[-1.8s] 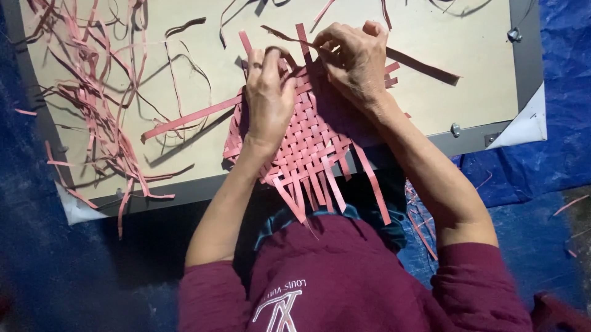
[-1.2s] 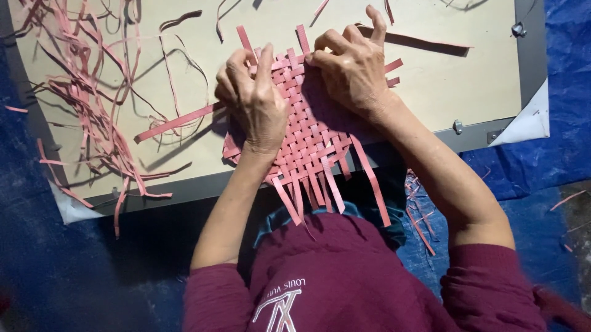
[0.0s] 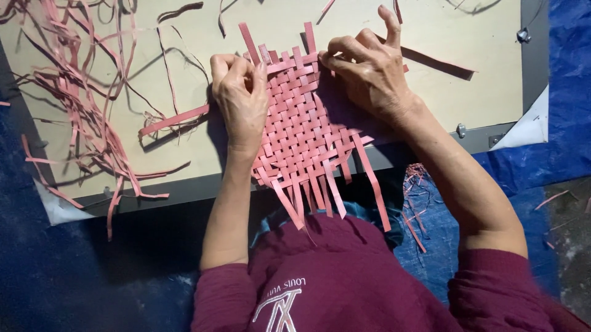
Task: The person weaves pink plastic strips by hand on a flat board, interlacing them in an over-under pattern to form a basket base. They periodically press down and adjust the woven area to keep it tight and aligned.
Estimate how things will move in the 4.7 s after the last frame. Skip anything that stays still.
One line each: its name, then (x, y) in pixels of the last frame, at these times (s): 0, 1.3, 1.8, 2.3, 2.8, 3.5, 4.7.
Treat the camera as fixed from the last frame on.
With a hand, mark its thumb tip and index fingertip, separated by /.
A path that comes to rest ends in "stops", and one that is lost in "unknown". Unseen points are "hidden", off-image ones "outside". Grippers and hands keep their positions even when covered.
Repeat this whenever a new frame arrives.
pink woven basket base: (299, 120) (296, 120) (290, 117) stops
left hand: (259, 65)/(254, 79) (258, 62)/(252, 79) (247, 58)/(254, 39) (244, 70)/(265, 57) (239, 49)/(242, 65) (235, 50)/(251, 67) (240, 65)/(251, 70)
right hand: (333, 50)/(323, 55) (285, 60)/(280, 60) (281, 51)/(286, 56) (288, 47)/(292, 52) (285, 82)/(279, 51) (289, 57)/(284, 44) (275, 72)/(267, 64)

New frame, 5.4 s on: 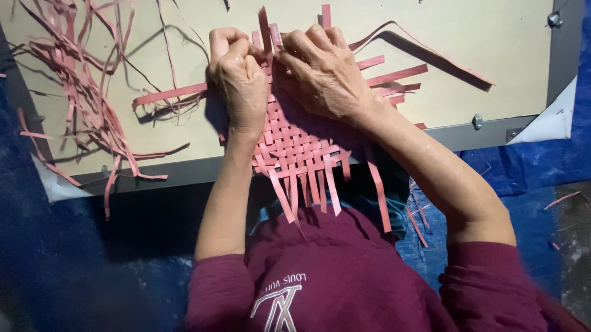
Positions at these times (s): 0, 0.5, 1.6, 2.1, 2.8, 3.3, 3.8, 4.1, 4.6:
pink woven basket base: (299, 111) (304, 111) (313, 120) (311, 123) (308, 124) (317, 140) (307, 134) (303, 130) (292, 82)
left hand: (237, 64)/(255, 65) (243, 41)/(248, 20) (345, 87)/(346, 46) (344, 84)/(346, 47) (342, 81)/(348, 47) (247, 95)/(273, 52) (272, 61)/(282, 55) (269, 56)/(274, 51) (268, 34)/(273, 32)
right hand: (277, 68)/(278, 52) (520, 26)/(512, 2) (396, 189)/(380, 185) (376, 197)/(372, 182) (381, 206)/(367, 193) (371, 108)/(360, 102) (307, 100)/(300, 71) (281, 168)/(280, 83) (281, 90)/(278, 27)

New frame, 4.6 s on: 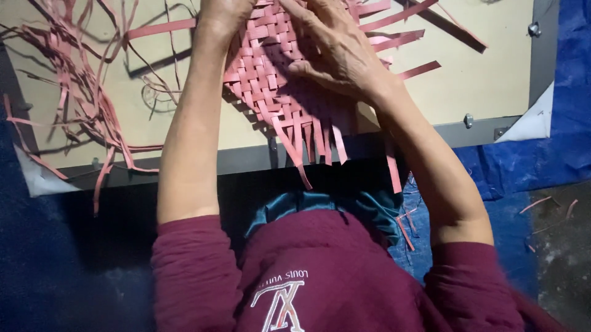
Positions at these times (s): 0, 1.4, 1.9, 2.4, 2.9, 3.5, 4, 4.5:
pink woven basket base: (295, 60) (309, 85) stops
left hand: (274, 13)/(278, 11) (272, 4)/outside (261, 2)/outside (276, 7)/(281, 2) (273, 10)/(278, 3) (272, 9)/(278, 9) (264, 156)/(270, 159) (292, 168)/(301, 173)
right hand: (285, 67)/(286, 2) (301, 147)/(280, 107) (300, 145)/(280, 108) (288, 117)/(284, 63) (285, 121)/(275, 71) (286, 119)/(289, 55) (285, 112)/(283, 55) (284, 112)/(280, 55)

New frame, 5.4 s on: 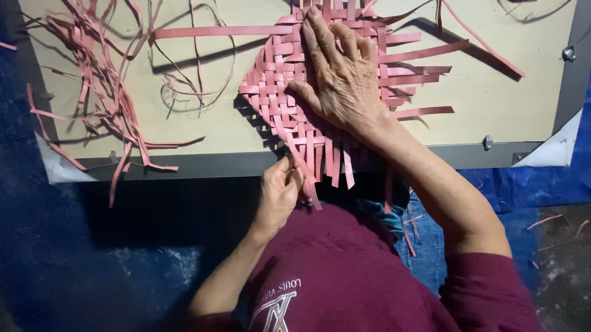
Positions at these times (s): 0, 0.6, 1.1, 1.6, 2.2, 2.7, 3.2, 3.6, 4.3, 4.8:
pink woven basket base: (318, 77) (318, 80) (318, 82) (319, 81) (331, 81) (327, 70) (325, 83) (327, 81) stops
left hand: (303, 165)/(307, 176) (310, 175)/(313, 182) (303, 182)/(306, 191) (306, 185)/(299, 195) (297, 134)/(295, 136) (327, 32)/outside (328, 33)/outside (324, 40)/outside (329, 34)/(366, 2) (334, 28)/outside
right hand: (282, 83)/(304, 22) (284, 82)/(302, 24) (285, 82)/(301, 24) (287, 83)/(303, 25) (350, 24)/outside outside unknown

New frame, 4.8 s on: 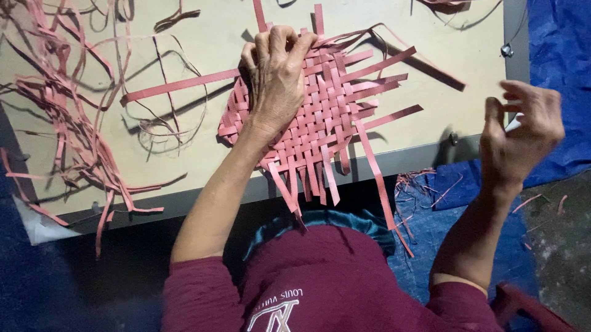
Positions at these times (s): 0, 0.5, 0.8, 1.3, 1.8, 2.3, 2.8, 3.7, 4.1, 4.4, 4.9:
pink woven basket base: (292, 107) (294, 103) (295, 104) (292, 108) (294, 109) (293, 113) (288, 105) (280, 96) (277, 92) (278, 94) (282, 93)
left hand: (287, 62)/(309, 35) (324, 61)/(314, 35) (324, 65)/(314, 37) (320, 63)/(310, 37) (323, 68)/(315, 41) (322, 72)/(316, 46) (315, 63)/(311, 46) (297, 42)/(290, 26) (296, 40)/(291, 24) (295, 40)/(289, 26) (290, 43)/(301, 24)
right hand: (494, 97)/(493, 91) (334, 166)/(357, 157) (338, 154)/(355, 153) (342, 156)/(343, 151) (352, 155)/(346, 160) (352, 165)/(351, 180) (352, 166)/(355, 177) (344, 148)/(342, 148) (338, 156)/(343, 159) (334, 155)/(343, 162) (349, 152)/(351, 143)

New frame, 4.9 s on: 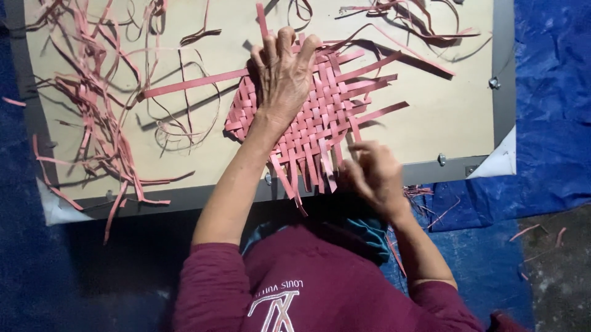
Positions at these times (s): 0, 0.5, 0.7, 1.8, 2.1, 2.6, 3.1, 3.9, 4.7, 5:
pink woven basket base: (291, 103) (297, 103) (295, 103) (301, 112) stops
loose pink plastic strip: hidden hidden hidden outside outside outside (281, 39) (238, 15) (347, 207) (366, 108)
left hand: (301, 58)/(312, 42) (299, 63)/(320, 43) (313, 57)/(322, 54) outside outside outside (244, 60)/(247, 65) (244, 50)/(244, 60) (310, 181)/(299, 191) (317, 160)/(311, 182)
right hand: (348, 160)/(351, 152) (426, 73)/(437, 64) (444, 66)/(450, 69) (468, 72)/(474, 73) (465, 72)/(470, 74) (462, 70)/(464, 70) (458, 66)/(462, 67) (467, 54)/(468, 55) (317, 175)/(306, 166) (326, 138)/(316, 129)

